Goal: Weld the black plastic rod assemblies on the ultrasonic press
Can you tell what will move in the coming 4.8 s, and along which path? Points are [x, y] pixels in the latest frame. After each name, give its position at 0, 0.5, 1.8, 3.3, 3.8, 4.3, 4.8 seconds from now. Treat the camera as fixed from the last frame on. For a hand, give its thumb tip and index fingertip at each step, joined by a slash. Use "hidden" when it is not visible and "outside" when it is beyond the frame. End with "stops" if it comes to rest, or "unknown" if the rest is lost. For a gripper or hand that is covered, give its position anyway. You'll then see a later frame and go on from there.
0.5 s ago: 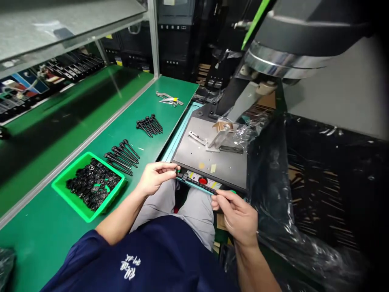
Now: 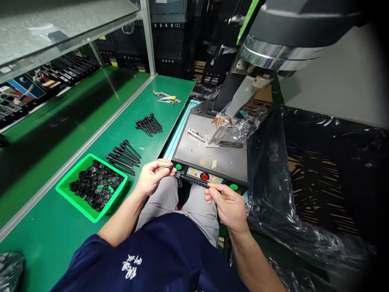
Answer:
black plastic rod: [192, 180] [185, 177] [185, 177] [191, 175] [215, 163] [225, 126] [223, 124]
small black plastic cap: [173, 170] [170, 168] [168, 167] [186, 165] hidden hidden hidden
left hand: [170, 170]/[170, 166] [168, 169]/[166, 166] [166, 169]/[164, 167] [185, 166]/[184, 163] [211, 154]/[211, 151] [214, 126]/[210, 127] [229, 118]/[228, 118]
right hand: [209, 187]/[207, 184] [200, 185]/[198, 181] [201, 187]/[198, 183] [194, 182]/[192, 175] [221, 160]/[214, 159] [227, 124]/[230, 119] [227, 121]/[228, 114]

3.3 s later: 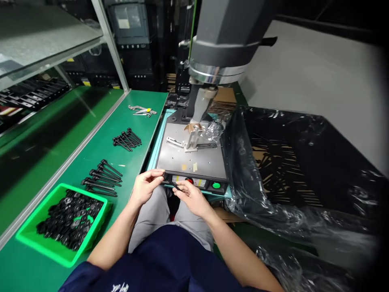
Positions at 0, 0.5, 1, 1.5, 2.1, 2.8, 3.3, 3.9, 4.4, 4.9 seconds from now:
black plastic rod: [173, 184] [193, 168] [197, 133] [195, 132] stops
clear plastic film: [208, 131] [208, 131] [208, 131] [208, 131] [209, 129] [202, 119] [198, 121] [192, 131] [192, 130] [194, 135]
left hand: [164, 178]/[163, 175] [187, 161]/[187, 158] [186, 134]/[184, 135] [198, 125]/[198, 125] [196, 126]/[199, 127] [192, 117]/[186, 101] [180, 105]/[182, 105] [174, 123]/[176, 122] [170, 124]/[171, 125] [192, 120]/[188, 123]
right hand: [176, 192]/[174, 184] [197, 165]/[192, 164] [198, 130]/[200, 126] [197, 128]/[197, 121] [229, 119]/[229, 118] [212, 114]/[208, 114] [223, 117]/[218, 117] [219, 131]/[213, 135] [206, 140]/[199, 143] [215, 123]/[213, 130]

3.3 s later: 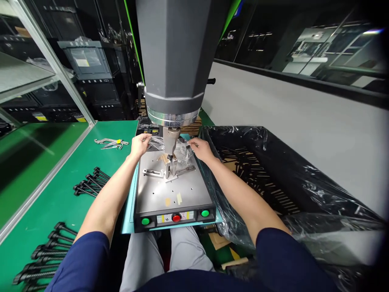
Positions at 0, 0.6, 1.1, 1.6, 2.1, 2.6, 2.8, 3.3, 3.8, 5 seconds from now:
clear plastic film: [171, 148] [167, 160] [168, 159] [171, 164] [173, 153] [173, 151] [173, 154] [172, 165] [175, 169] [168, 162]
left hand: [150, 138]/[151, 137] [146, 158]/[148, 156] [142, 161]/[143, 160] [164, 154]/[160, 157] [151, 156]/[147, 158] [144, 160]/[141, 162] [144, 160]/[142, 161] [149, 160]/[151, 163] [167, 172]/[164, 175] [142, 160]/[148, 164]
right hand: [193, 144]/[188, 145] [192, 160]/[187, 165] [182, 172]/[175, 176] [186, 154]/[186, 160] [204, 132]/[205, 136] [203, 128]/[208, 132] [206, 132]/[207, 135] [195, 149]/[195, 147] [197, 185]/[196, 178] [191, 149]/[188, 148]

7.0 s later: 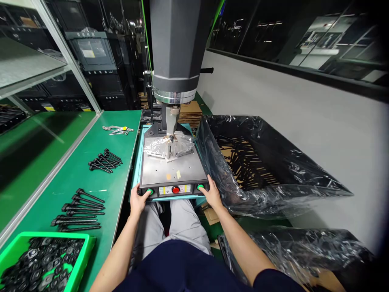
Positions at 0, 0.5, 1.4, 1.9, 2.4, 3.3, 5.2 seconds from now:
black plastic rod: [170, 146] [170, 146] [170, 146] [170, 147] [170, 147] [135, 174] hidden
clear plastic film: [170, 146] [170, 146] [171, 148] [175, 146] [178, 143] [175, 146] [175, 146]
left hand: [149, 190]/[141, 184] [142, 188]/[136, 184] [166, 147]/[165, 150] [167, 143]/[165, 144] [162, 140]/[160, 137] [140, 184]/[138, 185] [76, 271]/[79, 265]
right hand: [200, 186]/[207, 175] [201, 187]/[208, 176] [168, 176]/[163, 175] [174, 144]/[175, 138] [173, 141]/[173, 138] [152, 174]/[153, 167] unknown

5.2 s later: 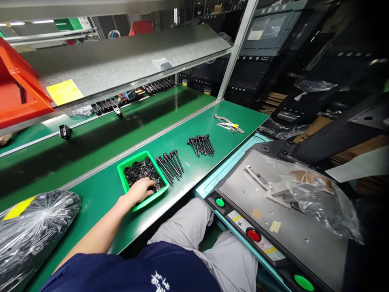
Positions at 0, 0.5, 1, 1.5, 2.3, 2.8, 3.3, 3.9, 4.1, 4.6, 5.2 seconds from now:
black plastic rod: hidden hidden outside [238, 229] [277, 247] [315, 190] [319, 181] [310, 182] [307, 185] stops
clear plastic film: [316, 197] [316, 197] [316, 197] [316, 197] [316, 197] [338, 188] [337, 188] [335, 186] [329, 188] [320, 185] [320, 182]
small black plastic cap: hidden hidden [157, 178] [241, 223] hidden hidden hidden hidden hidden hidden hidden
left hand: [153, 191]/[155, 190] [154, 186]/[154, 181] [159, 179]/[161, 176] [234, 223]/[236, 216] [285, 211]/[283, 194] [333, 175]/[318, 171] [327, 172]/[316, 166] [322, 173]/[314, 167] [316, 176]/[313, 172] [308, 177]/[299, 170] [229, 189]/[224, 177]

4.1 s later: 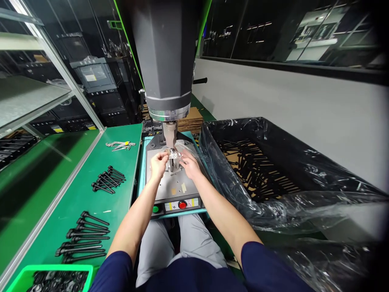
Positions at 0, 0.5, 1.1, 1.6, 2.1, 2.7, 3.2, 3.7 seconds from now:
left hand: [169, 156]/[167, 154] [167, 158]/[164, 157] [151, 200]/[142, 196] [154, 208]/[146, 198] [154, 209]/[146, 199] [167, 172]/[161, 162] [170, 157]/[168, 154] [166, 153]/[166, 151]
right hand: [182, 156]/[182, 150] [183, 156]/[186, 161] [210, 193]/[218, 183] [210, 200]/[216, 187] [210, 201]/[216, 188] [195, 185]/[195, 182] [177, 160]/[178, 154] [174, 151]/[172, 148]

